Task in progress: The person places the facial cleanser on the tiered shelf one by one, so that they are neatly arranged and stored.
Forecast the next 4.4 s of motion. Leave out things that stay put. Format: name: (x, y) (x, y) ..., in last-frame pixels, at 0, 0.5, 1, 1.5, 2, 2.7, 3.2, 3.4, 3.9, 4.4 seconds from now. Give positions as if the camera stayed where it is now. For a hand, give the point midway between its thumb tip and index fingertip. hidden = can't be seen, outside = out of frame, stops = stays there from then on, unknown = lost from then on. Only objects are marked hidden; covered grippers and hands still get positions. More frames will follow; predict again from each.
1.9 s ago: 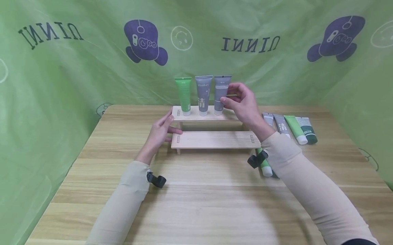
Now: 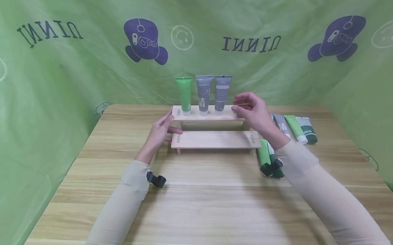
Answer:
white and dark green cleanser tube: (276, 161) (276, 161) (276, 161) (276, 161) (276, 159) (274, 157) (276, 157) (278, 157) (280, 157) (280, 147)
right hand: (235, 103) (255, 115) (278, 136) (287, 149) (281, 156) (277, 159) (278, 158) (279, 157) (283, 157) (284, 146)

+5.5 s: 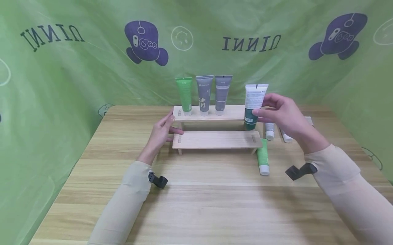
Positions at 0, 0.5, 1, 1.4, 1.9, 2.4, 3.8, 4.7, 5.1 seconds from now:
white and dark green cleanser tube: (254, 105) (242, 98) (237, 96) stops
right hand: (255, 107) (243, 98) (239, 96) (239, 96) (239, 96) (240, 96) (274, 136) (266, 155) (264, 158)

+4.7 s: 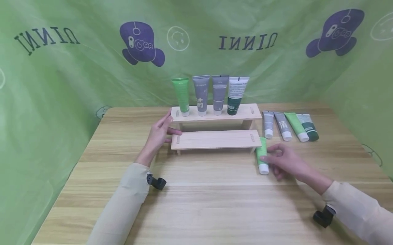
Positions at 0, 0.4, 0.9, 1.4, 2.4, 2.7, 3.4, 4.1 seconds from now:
light green cleanser tube: (262, 156) (262, 155) (262, 157) (266, 159) (277, 152) (278, 145) (273, 125) (267, 105)
right hand: (265, 154) (264, 157) (263, 160) (269, 164) (280, 157) (281, 150) (276, 132) (266, 113)

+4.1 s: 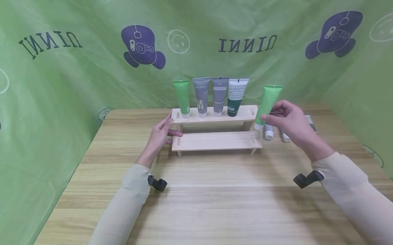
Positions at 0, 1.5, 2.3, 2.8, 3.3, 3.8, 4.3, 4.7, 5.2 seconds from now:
light green cleanser tube: (266, 106) (253, 96) stops
right hand: (266, 114) (253, 102) (253, 102) (253, 102) (253, 102) (254, 102) (271, 109) (293, 118) (314, 121)

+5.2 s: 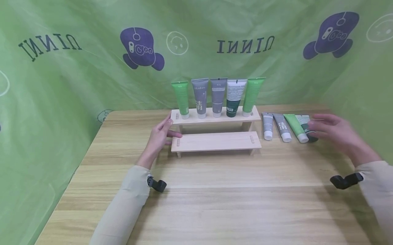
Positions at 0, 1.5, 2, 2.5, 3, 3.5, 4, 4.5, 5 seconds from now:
white and dark green cleanser tube: (306, 127) (306, 127) (307, 128) (308, 128) (309, 129) (297, 127) (266, 132) (236, 136) (212, 134)
right hand: (312, 121) (309, 129) unknown

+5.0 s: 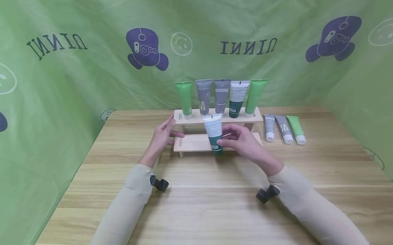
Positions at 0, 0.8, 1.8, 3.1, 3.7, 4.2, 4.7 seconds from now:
white and dark green cleanser tube: (215, 134) (190, 132) (186, 132) stops
right hand: (219, 138) (193, 134) (188, 133) (218, 139) (264, 143) (291, 136) (309, 128)

